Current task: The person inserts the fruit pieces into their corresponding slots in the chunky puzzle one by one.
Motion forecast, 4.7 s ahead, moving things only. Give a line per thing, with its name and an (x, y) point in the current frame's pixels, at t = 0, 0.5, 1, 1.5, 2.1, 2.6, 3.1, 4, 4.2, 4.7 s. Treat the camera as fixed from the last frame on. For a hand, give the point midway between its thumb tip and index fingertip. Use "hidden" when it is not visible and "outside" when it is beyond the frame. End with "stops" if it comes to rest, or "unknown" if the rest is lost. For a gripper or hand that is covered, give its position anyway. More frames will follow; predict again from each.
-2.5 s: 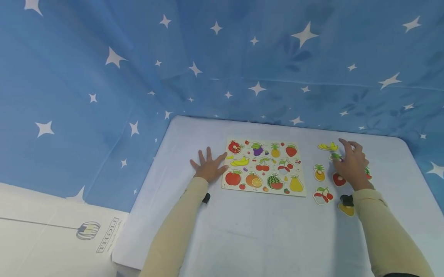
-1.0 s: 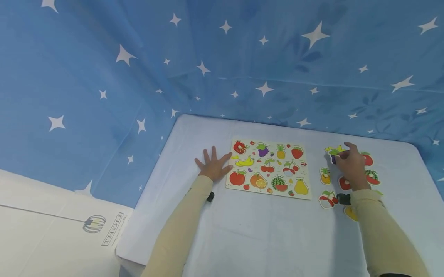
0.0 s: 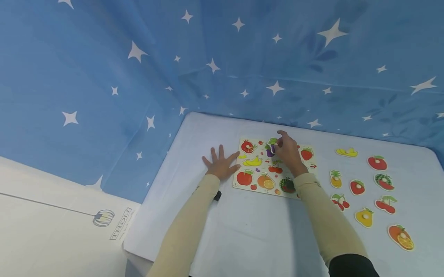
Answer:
pineapple puzzle piece: (336, 179) (336, 179) (336, 179) (336, 179) (336, 179) (337, 177) (333, 172) (300, 152) (291, 152) (290, 151)
right hand: (281, 138) (275, 143) (274, 141) (304, 143) (342, 156) (341, 168) (340, 163) (306, 145) (300, 142) (294, 143)

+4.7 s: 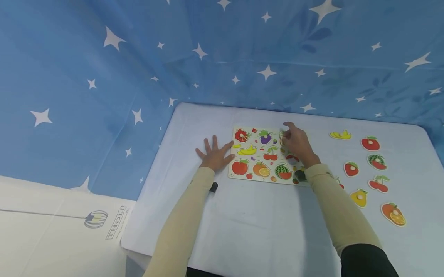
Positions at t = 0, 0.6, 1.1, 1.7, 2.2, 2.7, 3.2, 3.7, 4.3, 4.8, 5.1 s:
red strawberry puzzle piece: (352, 169) (352, 169) (352, 169) (352, 169) (352, 169) (352, 168) (347, 163) (331, 151) (311, 141) (302, 140) (302, 139)
right hand: (288, 130) (285, 131) (299, 131) (346, 142) (357, 156) (359, 160) (355, 154) (338, 142) (317, 131) (309, 130) (306, 132)

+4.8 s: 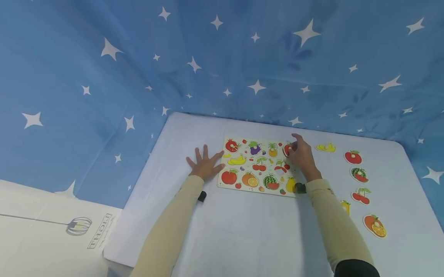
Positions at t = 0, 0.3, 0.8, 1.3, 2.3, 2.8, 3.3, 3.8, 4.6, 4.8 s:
right hand: (295, 141) (293, 142) (292, 144) (292, 141) (326, 147) (346, 156) (354, 161) (361, 161) (339, 150) (334, 146)

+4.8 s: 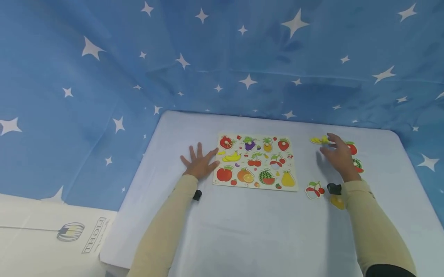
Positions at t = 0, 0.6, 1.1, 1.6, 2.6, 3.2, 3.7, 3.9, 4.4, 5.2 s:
yellow banana puzzle piece: (320, 140) (319, 140) (315, 140) (299, 136) (246, 147) (231, 158) stops
right hand: (329, 140) (328, 136) (325, 134) (309, 128) (251, 138) (234, 151) (230, 151) (234, 151) (268, 150) (349, 156)

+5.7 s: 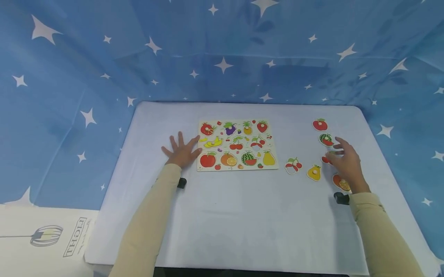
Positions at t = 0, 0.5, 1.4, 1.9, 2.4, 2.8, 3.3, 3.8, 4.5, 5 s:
red cherry pair puzzle piece: (330, 158) (330, 157) (311, 148) (292, 141) (268, 140) (251, 141) (237, 144) stops
right hand: (336, 146) (336, 150) (318, 139) (297, 132) (274, 128) (253, 132) (241, 139) (237, 141) (247, 131) (283, 133)

